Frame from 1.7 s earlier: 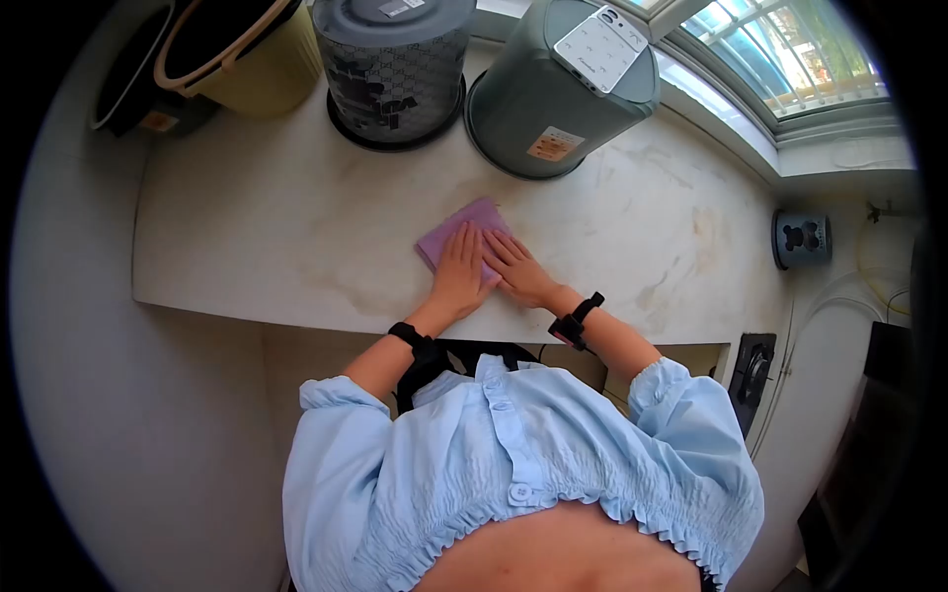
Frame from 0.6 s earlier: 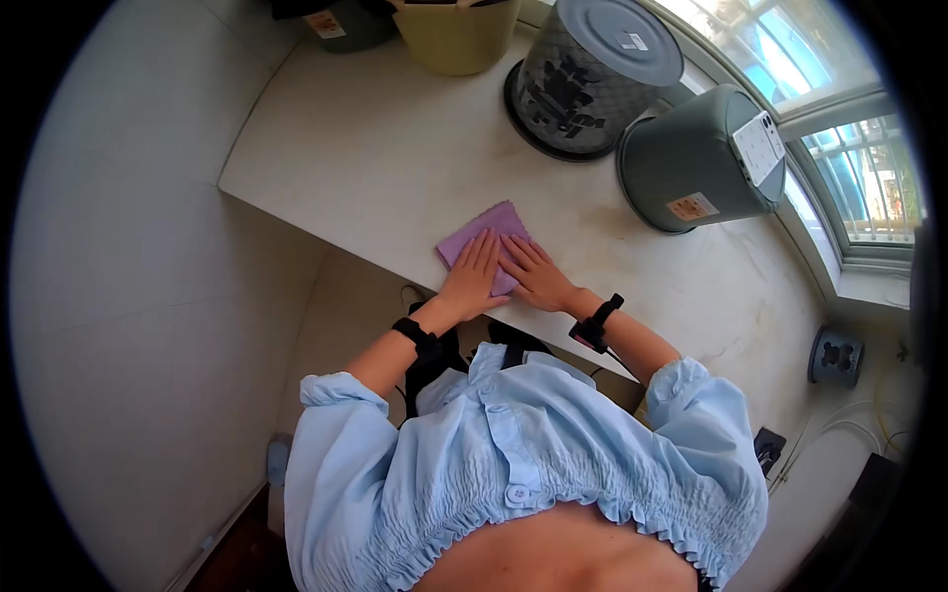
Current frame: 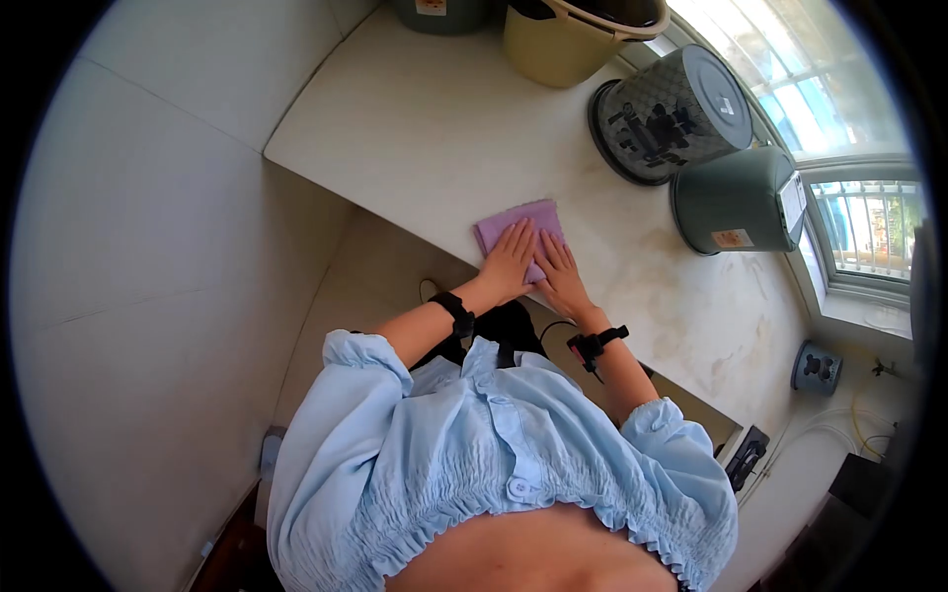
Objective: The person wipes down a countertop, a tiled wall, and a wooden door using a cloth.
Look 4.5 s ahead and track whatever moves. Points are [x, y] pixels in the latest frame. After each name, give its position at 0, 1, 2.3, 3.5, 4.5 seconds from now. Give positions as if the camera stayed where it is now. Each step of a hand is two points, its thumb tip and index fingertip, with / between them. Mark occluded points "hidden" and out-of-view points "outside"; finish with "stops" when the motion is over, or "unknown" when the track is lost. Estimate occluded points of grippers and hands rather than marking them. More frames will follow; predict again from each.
purple cloth: [520, 240] [397, 196] [431, 137] [544, 125] [452, 137]
left hand: [535, 286]/[534, 233] [418, 234]/[404, 186] [419, 173]/[447, 138] [534, 158]/[558, 134] [445, 178]/[465, 141]
right hand: [541, 281]/[532, 244] [429, 227]/[409, 197] [430, 178]/[441, 147] [542, 166]/[553, 139] [460, 182]/[459, 154]

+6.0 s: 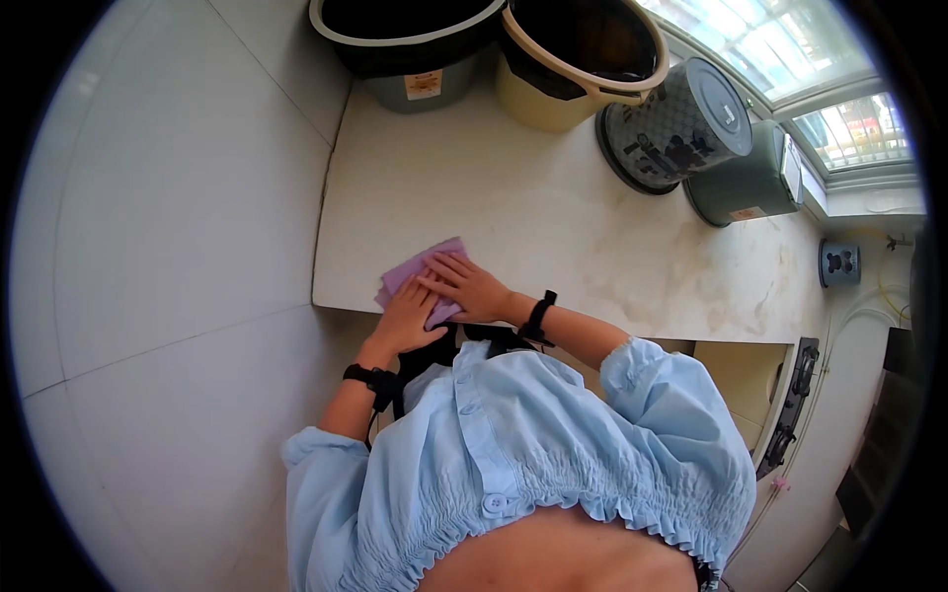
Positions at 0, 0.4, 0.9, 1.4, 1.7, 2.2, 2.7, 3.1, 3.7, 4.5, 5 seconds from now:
purple cloth: [424, 281] [400, 282] [604, 307] [468, 266] [376, 262] [498, 284] [537, 166] [492, 241] [458, 177] [578, 250] [596, 290]
left hand: [444, 329]/[441, 281] [428, 325]/[420, 281] [596, 345]/[614, 316] [475, 305]/[483, 267] [393, 301]/[390, 262] [500, 332]/[518, 293] [538, 195]/[555, 170] [489, 286]/[509, 250] [462, 217]/[471, 185] [573, 292]/[592, 260] [588, 330]/[610, 301]
right hand: [451, 318]/[421, 277] [430, 319]/[398, 282] [600, 343]/[612, 303] [480, 302]/[467, 258] [401, 300]/[372, 261] [517, 327]/[504, 283] [541, 199]/[545, 160] [502, 285]/[497, 239] [467, 214]/[462, 171] [582, 291]/[590, 248] [594, 331]/[607, 292]

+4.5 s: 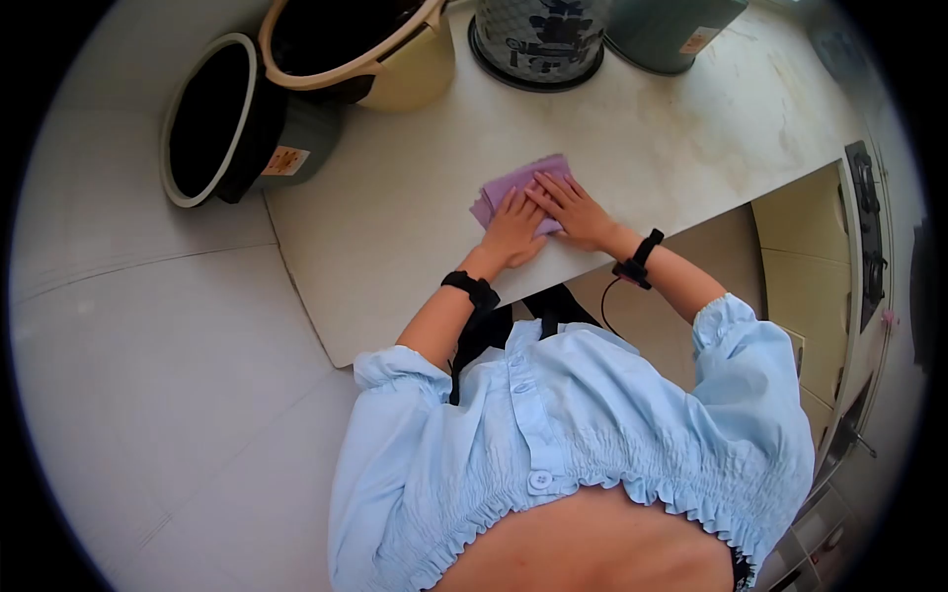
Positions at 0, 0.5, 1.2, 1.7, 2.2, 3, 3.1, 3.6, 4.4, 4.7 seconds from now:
purple cloth: [523, 195] [567, 225] [580, 150] [586, 182] [643, 198] [684, 195] [679, 188] [646, 154] [691, 128] [741, 175]
left hand: [543, 239]/[546, 196] [579, 270]/[587, 227] [596, 189]/[599, 153] [604, 223]/[602, 179] [660, 241]/[650, 195] [692, 234]/[688, 188] [690, 226]/[682, 180] [655, 191]/[647, 147] [702, 162]/[692, 122] [753, 215]/[744, 170]
right hand: [554, 232]/[530, 189] [589, 266]/[576, 221] [603, 185]/[590, 143] [604, 221]/[604, 169] [669, 231]/[657, 192] [699, 229]/[691, 187] [695, 219]/[684, 178] [668, 185]/[655, 147] [712, 154]/[702, 120] [761, 204]/[751, 168]

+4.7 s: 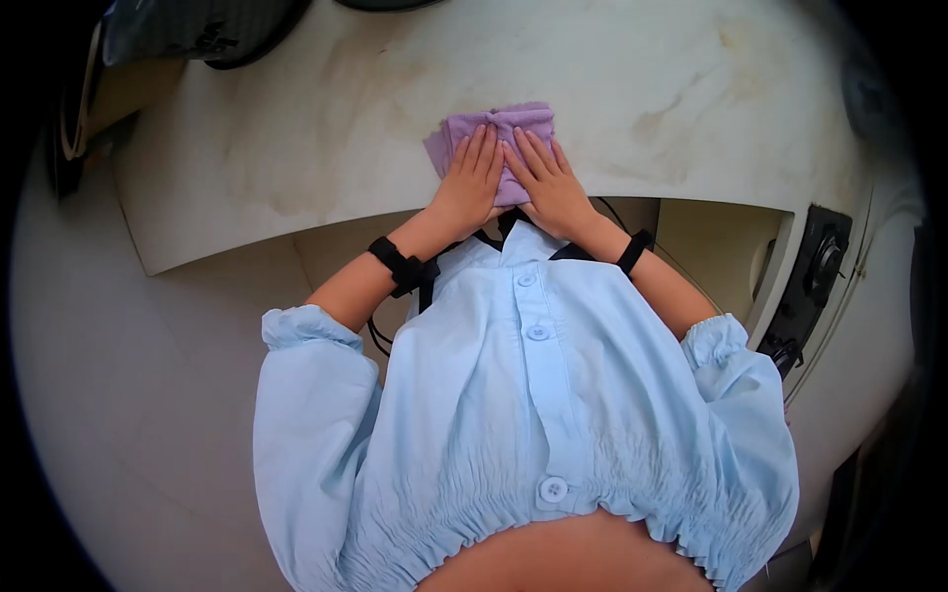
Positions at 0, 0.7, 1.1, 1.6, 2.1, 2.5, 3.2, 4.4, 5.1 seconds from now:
purple cloth: [493, 149] [528, 168] [537, 59] [556, 114] [615, 90] [664, 68] [584, 11] [733, 142] [753, 114]
left hand: [506, 207]/[500, 144] [538, 236]/[534, 159] [553, 128]/[545, 51] [565, 180]/[565, 106] [633, 149]/[618, 81] [689, 123]/[671, 62] [617, 61]/[581, 7] [748, 195]/[737, 138] [753, 169]/[756, 115]
right hand: [523, 198]/[505, 145] [542, 216]/[541, 161] [554, 109]/[554, 54] [568, 170]/[570, 109] [632, 138]/[630, 85] [682, 110]/[681, 64] [613, 55]/[597, 7] [741, 185]/[743, 139] [751, 156]/[766, 118]

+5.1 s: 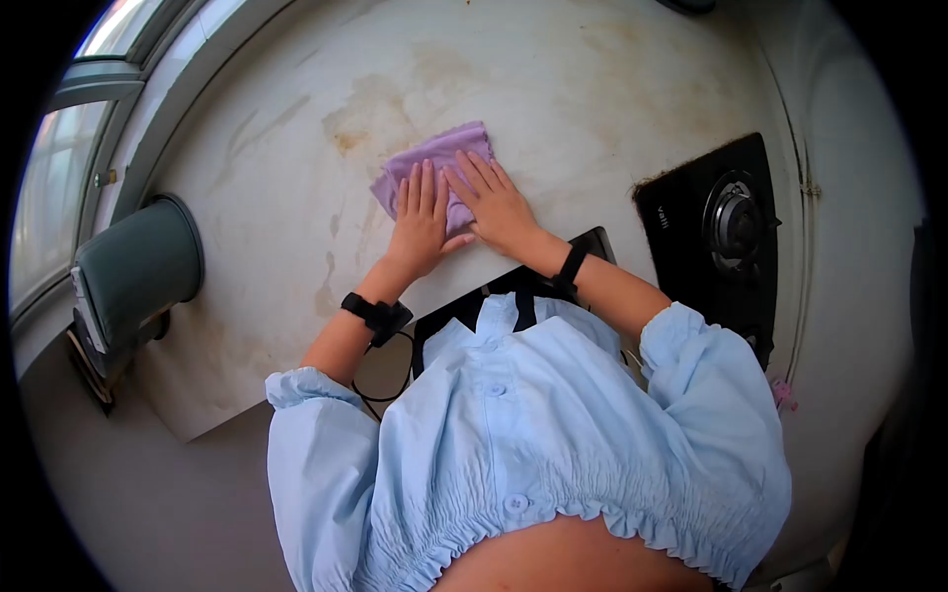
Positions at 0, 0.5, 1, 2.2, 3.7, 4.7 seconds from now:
purple cloth: [436, 176] [527, 104] [559, 182] [454, 4] [243, 183] [357, 267]
left hand: [473, 237]/[441, 173] [562, 153]/[540, 93] [580, 240]/[569, 173] [458, 37]/outside [276, 218]/[248, 186] [390, 302]/[367, 264]
right hand: [468, 220]/[448, 171] [551, 146]/[546, 96] [584, 224]/[574, 171] [474, 35]/outside [281, 208]/[250, 179] [402, 291]/[365, 260]

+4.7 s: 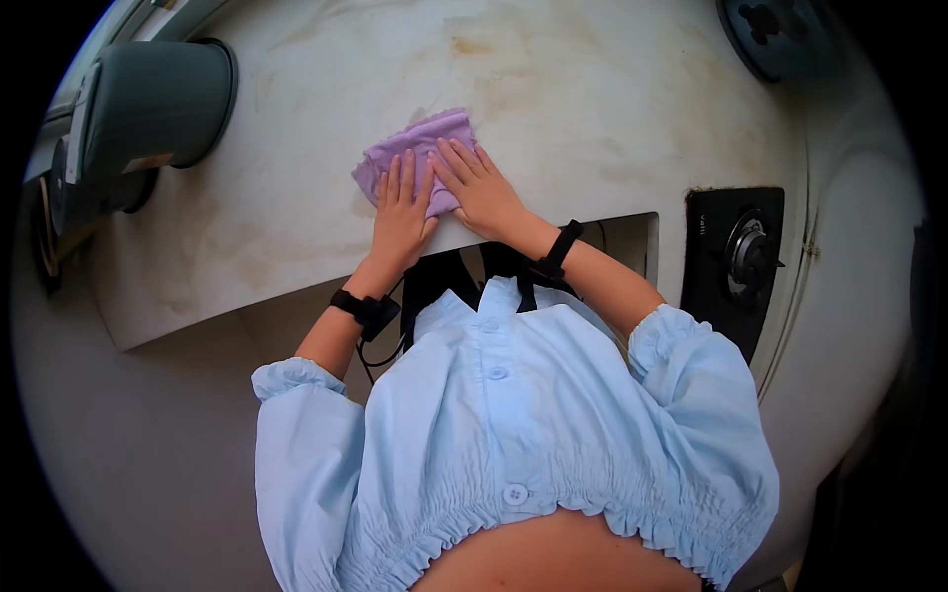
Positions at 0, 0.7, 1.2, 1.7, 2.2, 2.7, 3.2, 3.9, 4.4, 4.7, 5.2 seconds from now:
purple cloth: [418, 163] [628, 176] [432, 221] [328, 249] [326, 284] [332, 363] [279, 327] [426, 465] [422, 461] [471, 499] [444, 473]
left hand: [434, 215]/[432, 161] [621, 220]/[648, 179] [432, 273]/[438, 223] [343, 292]/[338, 250] [329, 317]/[331, 290] [316, 384]/[337, 383] [261, 349]/[279, 337] [391, 469]/[429, 474] [385, 456]/[425, 463] [441, 503]/[472, 508] [398, 468]/[440, 474]
right hand: [453, 205]/[434, 155] [631, 219]/[646, 179] [452, 258]/[444, 213] [363, 287]/[340, 249] [356, 315]/[342, 285] [347, 385]/[354, 376] [279, 342]/[290, 332] [405, 462]/[436, 472] [399, 464]/[430, 477] [447, 497]/[474, 504] [408, 474]/[445, 484]

